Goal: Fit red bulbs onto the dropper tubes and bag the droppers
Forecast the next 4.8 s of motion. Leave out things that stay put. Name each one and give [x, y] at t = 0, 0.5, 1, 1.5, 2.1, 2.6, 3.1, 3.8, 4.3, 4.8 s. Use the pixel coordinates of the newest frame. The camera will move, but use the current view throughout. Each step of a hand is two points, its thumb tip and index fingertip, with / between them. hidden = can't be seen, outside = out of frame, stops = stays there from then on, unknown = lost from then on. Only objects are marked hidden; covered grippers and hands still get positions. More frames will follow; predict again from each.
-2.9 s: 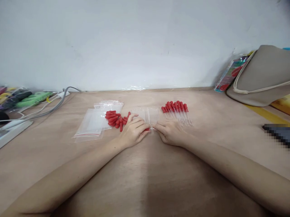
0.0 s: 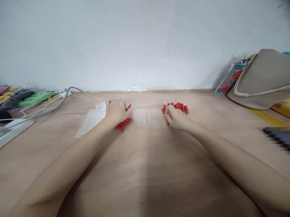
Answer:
red rubber bulb: [129, 107] [145, 123] [144, 123] [146, 124] [146, 125] [145, 124] [144, 124] [145, 127] [144, 125] [172, 101]
clear dropper tube: [166, 107] [163, 118] [156, 124] [154, 125] [154, 125] [154, 124] [154, 123] [153, 127] [152, 125] [177, 111]
left hand: [129, 109]/[125, 112] [144, 125]/[146, 120] [146, 126]/[146, 124] [146, 126]/[149, 123] [147, 127]/[150, 126] [148, 127]/[149, 126] [148, 126]/[148, 123] [149, 129]/[149, 128] [147, 127]/[149, 125] [144, 126]/[144, 113]
right hand: [167, 115]/[169, 116] [165, 121]/[162, 121] [163, 125]/[156, 122] [161, 128]/[154, 123] [160, 127]/[153, 124] [162, 126]/[153, 124] [156, 125]/[155, 124] [153, 126]/[155, 129] [151, 125]/[154, 129] [174, 108]/[173, 110]

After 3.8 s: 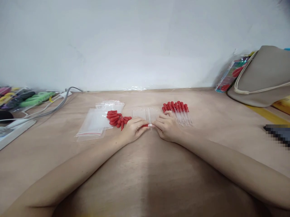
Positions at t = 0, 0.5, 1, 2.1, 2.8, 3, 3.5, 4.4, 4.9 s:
red rubber bulb: [145, 125] [144, 123] [172, 99] hidden hidden hidden hidden hidden hidden
clear dropper tube: [153, 125] [152, 123] [177, 109] hidden hidden hidden hidden hidden hidden
red rubber bulb: hidden hidden hidden hidden [129, 118] [129, 116] [135, 110] [147, 120] [149, 125]
clear dropper tube: hidden hidden hidden [157, 116] [158, 112] [163, 110] [169, 108] [155, 121] [155, 124]
left hand: [149, 128]/[150, 126] [147, 125]/[149, 123] [144, 124]/[144, 111] [128, 110]/[124, 112] [131, 118]/[131, 120] [131, 117]/[131, 117] [134, 111]/[138, 111] [148, 123]/[149, 120] [149, 126]/[150, 126]
right hand: [153, 125]/[155, 127] [151, 124]/[154, 128] [174, 106]/[173, 109] [158, 115]/[160, 117] [160, 113]/[161, 118] [164, 113]/[166, 116] [169, 112]/[169, 113] [158, 124]/[155, 122] [161, 124]/[155, 124]

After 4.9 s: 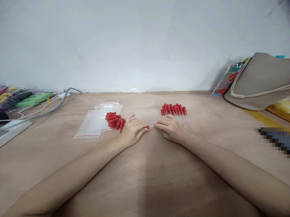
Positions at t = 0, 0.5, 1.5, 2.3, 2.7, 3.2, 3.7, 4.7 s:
red rubber bulb: [147, 127] [146, 128] [145, 126] [170, 105] stops
clear dropper tube: [154, 127] [153, 127] [152, 126] [173, 116] hidden hidden hidden hidden
red rubber bulb: hidden hidden hidden hidden hidden hidden [116, 117] [138, 118]
left hand: [148, 128]/[149, 129] [148, 130]/[148, 129] [148, 129]/[148, 126] [144, 127]/[145, 123] [143, 127]/[145, 123] [140, 121]/[140, 118] [122, 121]/[123, 121] [134, 120]/[138, 120]
right hand: [159, 126]/[153, 126] [154, 128]/[155, 130] [151, 127]/[153, 132] [173, 111]/[173, 111] [169, 113]/[173, 119] [163, 115]/[168, 117] [161, 118]/[163, 119] [167, 123]/[163, 121]

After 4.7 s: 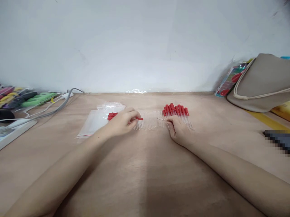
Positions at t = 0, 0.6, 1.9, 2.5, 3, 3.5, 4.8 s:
red rubber bulb: [140, 119] [148, 124] [146, 124] [147, 128] [147, 129] [147, 128] [179, 109]
clear dropper tube: [164, 120] [158, 122] [156, 124] [156, 128] [154, 128] [155, 128] hidden
left hand: [136, 120]/[140, 120] [152, 128]/[147, 124] [150, 126]/[150, 124] [151, 130]/[152, 129] [151, 130]/[152, 129] [151, 131]/[150, 129] [146, 127]/[147, 123]
right hand: [169, 124]/[165, 122] [161, 124]/[159, 123] [158, 126]/[156, 125] [156, 129]/[154, 130] [153, 129]/[153, 130] [154, 128]/[156, 132] [176, 113]/[175, 108]

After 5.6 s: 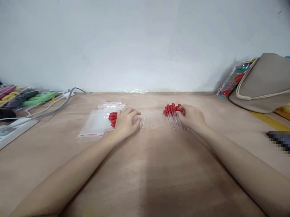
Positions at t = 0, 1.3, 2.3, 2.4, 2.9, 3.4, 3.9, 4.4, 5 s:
red rubber bulb: hidden [119, 119] [148, 123] [148, 123] [149, 129] [149, 131] [148, 130] [163, 106] [163, 111]
clear dropper tube: hidden [163, 112] [159, 126] [158, 125] [157, 129] [157, 130] [156, 129] [169, 117] hidden
left hand: [140, 118]/[140, 116] [126, 126]/[128, 125] [151, 126]/[152, 122] [151, 126]/[152, 122] [151, 130]/[153, 130] [153, 133]/[153, 131] [153, 132]/[152, 130] [146, 125]/[145, 116] [145, 125]/[146, 122]
right hand: [178, 112]/[178, 112] [165, 113]/[166, 117] [161, 128]/[160, 128] [161, 129]/[160, 129] [161, 130]/[158, 131] [159, 129]/[159, 132] [155, 128]/[157, 133] [168, 117]/[167, 121] [164, 112]/[166, 118]

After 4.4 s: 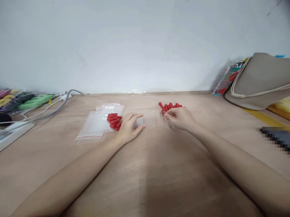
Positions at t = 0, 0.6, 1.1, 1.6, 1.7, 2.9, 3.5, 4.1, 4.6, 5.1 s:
red rubber bulb: [161, 105] [161, 111] stops
red rubber bulb: [126, 123] [126, 123] [126, 123] [126, 122] [126, 122] [149, 132] [147, 125] [148, 128] [147, 125] [147, 127]
clear dropper tube: hidden hidden [158, 119] [162, 112] [164, 112] [161, 121] [156, 125] [155, 128] [155, 125] [154, 127]
left hand: [144, 125]/[144, 116] [144, 125]/[145, 122] [125, 114]/[123, 115] [128, 123]/[127, 125] [128, 122]/[127, 125] [150, 134]/[149, 133] [148, 126]/[150, 126] [149, 129]/[149, 130] [150, 127]/[150, 125] [152, 130]/[151, 129]
right hand: [166, 117]/[166, 120] [162, 112]/[165, 117] [161, 117]/[163, 118] [164, 113]/[167, 118] [166, 116]/[169, 118] [165, 124]/[161, 122] [161, 127]/[156, 125] [158, 128]/[154, 128] [157, 125]/[156, 126] [155, 127]/[157, 130]

